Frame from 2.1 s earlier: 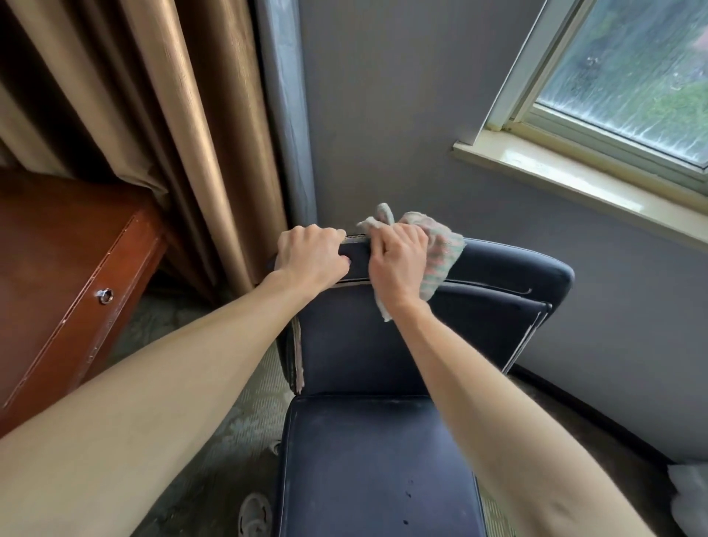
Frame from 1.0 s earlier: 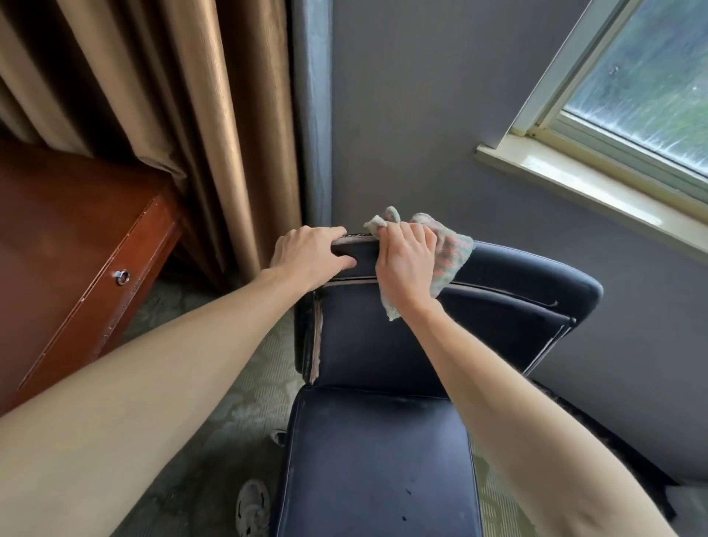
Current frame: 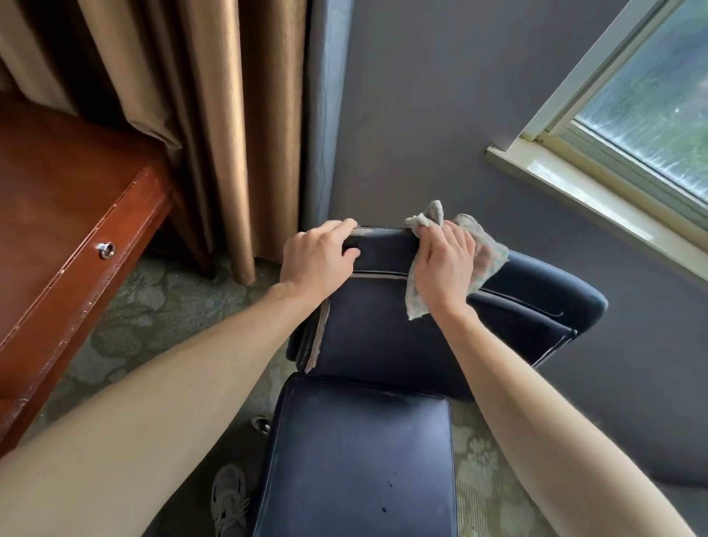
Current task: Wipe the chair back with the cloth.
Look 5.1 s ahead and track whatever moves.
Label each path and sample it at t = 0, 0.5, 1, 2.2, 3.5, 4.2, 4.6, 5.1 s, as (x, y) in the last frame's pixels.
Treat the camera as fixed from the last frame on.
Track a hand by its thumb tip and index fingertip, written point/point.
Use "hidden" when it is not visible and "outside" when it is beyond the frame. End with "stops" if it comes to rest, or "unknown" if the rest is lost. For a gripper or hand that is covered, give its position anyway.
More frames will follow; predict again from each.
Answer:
pink and green zigzag cloth: (456, 251) (414, 248) (392, 246) (370, 247) (368, 250) (363, 253) (407, 252) (452, 261)
left hand: (356, 245)/(351, 222) (339, 258)/(323, 227) (340, 250)/(330, 234) (327, 261)/(329, 246) (319, 257)/(322, 251) (300, 257)/(308, 265) (329, 257)/(328, 231) (381, 259)/(389, 204)
right hand: (434, 233)/(424, 239) (382, 225)/(377, 230) (361, 232)/(355, 232) (335, 236)/(327, 232) (313, 234)/(311, 235) (325, 232)/(320, 237) (392, 224)/(386, 229) (431, 232)/(426, 233)

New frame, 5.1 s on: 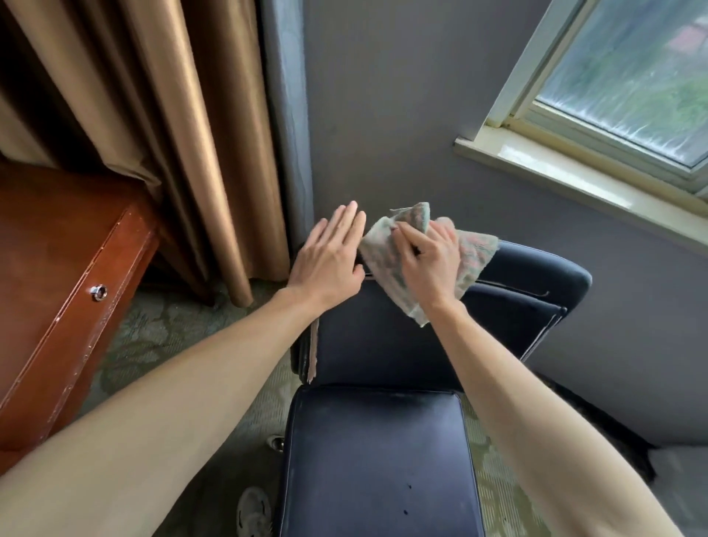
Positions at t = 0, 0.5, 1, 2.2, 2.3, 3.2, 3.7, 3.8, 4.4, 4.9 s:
pink and green zigzag cloth: (424, 256) (507, 268) (534, 275) (520, 310) (513, 320) (483, 316) (467, 305) (453, 311) (474, 313) (468, 317)
left hand: (356, 264)/(356, 210) (377, 272)/(366, 221) (447, 273)/(456, 217) (463, 288)/(475, 226) (462, 289)/(474, 227) (437, 279)/(463, 227) (433, 277)/(462, 226) (436, 276)/(460, 226) (439, 277)/(464, 229) (435, 273)/(467, 230)
right hand: (399, 231)/(395, 232) (497, 233)/(486, 239) (534, 245)/(521, 244) (516, 299)/(544, 288) (515, 305)/(546, 301) (495, 300)/(494, 290) (470, 286)/(467, 282) (454, 286)/(455, 279) (456, 308)/(478, 286) (480, 307)/(483, 288)

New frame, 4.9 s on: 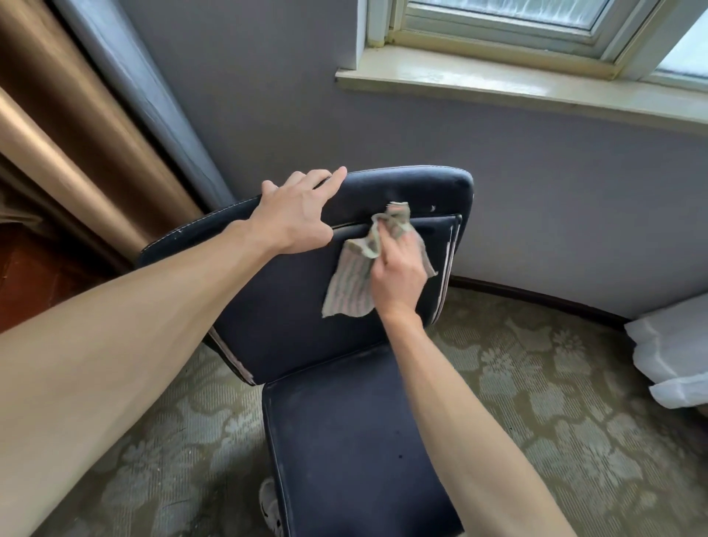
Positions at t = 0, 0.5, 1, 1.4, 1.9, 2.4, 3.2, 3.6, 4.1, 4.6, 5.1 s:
pink and green zigzag cloth: (376, 260) (351, 257) (439, 236) (424, 244) (408, 243) (300, 267) (281, 287) (374, 255) (308, 272) (266, 280) (333, 261)
left hand: (314, 227)/(341, 168) (314, 228)/(334, 168) (316, 228)/(338, 169) (310, 228)/(336, 170) (269, 230)/(303, 169) (247, 243)/(273, 181) (243, 242)/(270, 181) (245, 245)/(271, 183) (220, 260)/(246, 190) (195, 262)/(228, 197) (194, 259)/(230, 197)
right hand: (384, 246)/(383, 226) (335, 246)/(334, 228) (419, 217)/(432, 197) (421, 229)/(432, 206) (392, 223)/(398, 208) (279, 269)/(279, 249) (276, 274)/(270, 256) (342, 244)/(345, 226) (302, 265)/(322, 236) (232, 286)/(235, 267) (309, 244)/(313, 227)

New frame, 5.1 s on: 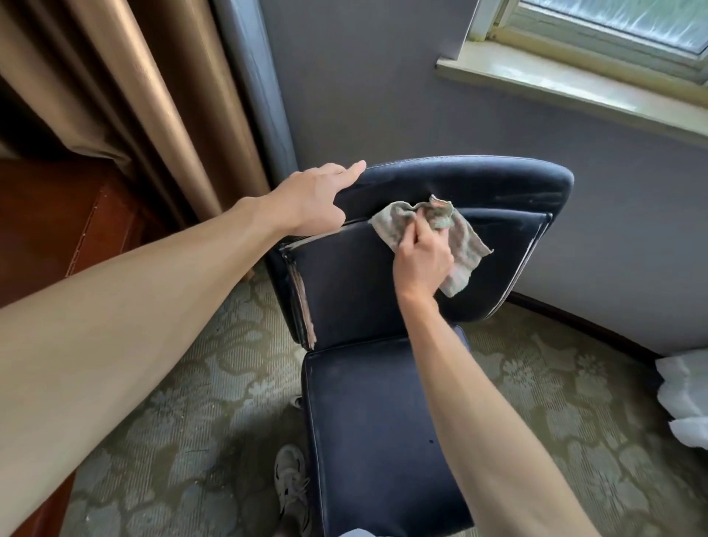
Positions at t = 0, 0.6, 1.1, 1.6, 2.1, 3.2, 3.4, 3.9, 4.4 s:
pink and green zigzag cloth: (435, 238) (397, 247) (327, 258) (394, 246) (313, 263) (344, 256) (310, 267) (360, 256) (412, 246)
left hand: (322, 212)/(359, 160) (316, 223)/(358, 161) (273, 230)/(315, 170) (277, 231)/(319, 170) (275, 230)/(316, 171) (270, 228)/(315, 171) (269, 227)/(314, 170) (282, 226)/(322, 171) (416, 175)/(414, 163)
right hand: (416, 219)/(419, 203) (405, 231)/(405, 220) (302, 255)/(303, 248) (376, 225)/(379, 213) (298, 265)/(299, 253) (327, 245)/(331, 230) (278, 264)/(279, 250) (352, 240)/(356, 224) (413, 233)/(415, 213)

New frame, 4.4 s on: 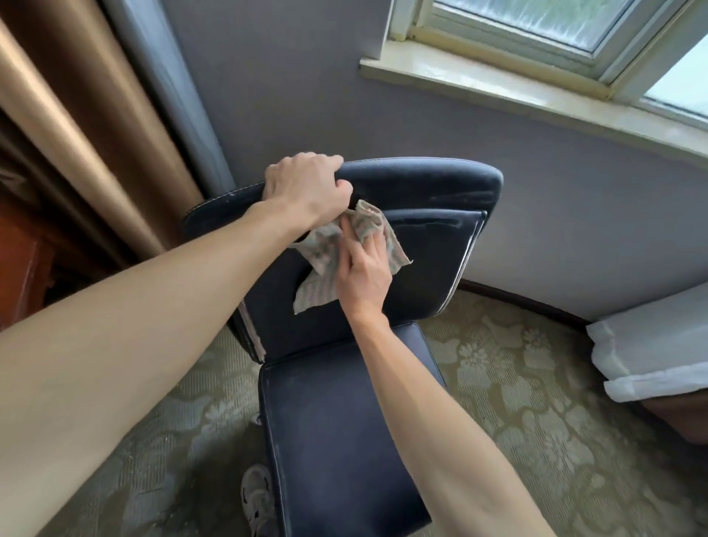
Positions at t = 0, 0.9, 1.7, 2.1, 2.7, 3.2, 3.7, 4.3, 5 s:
pink and green zigzag cloth: (345, 252) (364, 247) (371, 238) (326, 253) (230, 284) (228, 295) (245, 290) (250, 291) (285, 316)
left hand: (337, 182)/(336, 168) (357, 194)/(361, 156) (331, 202)/(357, 150) (217, 231)/(219, 187) (156, 261)/(193, 197) (165, 271)/(190, 202) (204, 258)/(211, 191) (219, 256)/(200, 194) (235, 262)/(221, 217)
right hand: (344, 240)/(345, 219) (353, 234)/(366, 210) (364, 222)/(394, 201) (306, 240)/(345, 212) (205, 273)/(259, 240) (208, 286)/(238, 250) (229, 275)/(238, 246) (231, 277)/(228, 252) (278, 309)/(278, 290)

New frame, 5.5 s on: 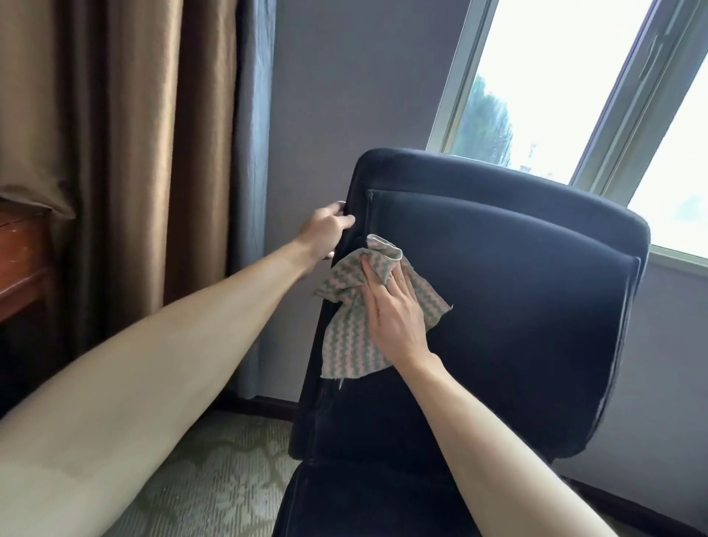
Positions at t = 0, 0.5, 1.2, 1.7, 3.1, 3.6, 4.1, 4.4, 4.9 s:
pink and green zigzag cloth: (374, 306) (338, 307) (332, 293) (322, 339) (347, 289) (342, 292) (357, 300) (349, 276) (341, 256)
left hand: (352, 219)/(363, 214) (369, 175)/(362, 122) (373, 168)/(359, 141) (360, 165)/(351, 141) (304, 241)/(318, 229) (293, 279)/(343, 259) (337, 340)/(345, 288) (351, 298)/(336, 249) (341, 275)/(329, 213)
right hand: (366, 285)/(368, 256) (333, 282)/(337, 250) (328, 266)/(337, 234) (317, 313)/(327, 276) (357, 283)/(395, 225) (379, 277)/(410, 208) (354, 379)/(370, 338) (380, 350)/(368, 311) (360, 214)/(384, 180)

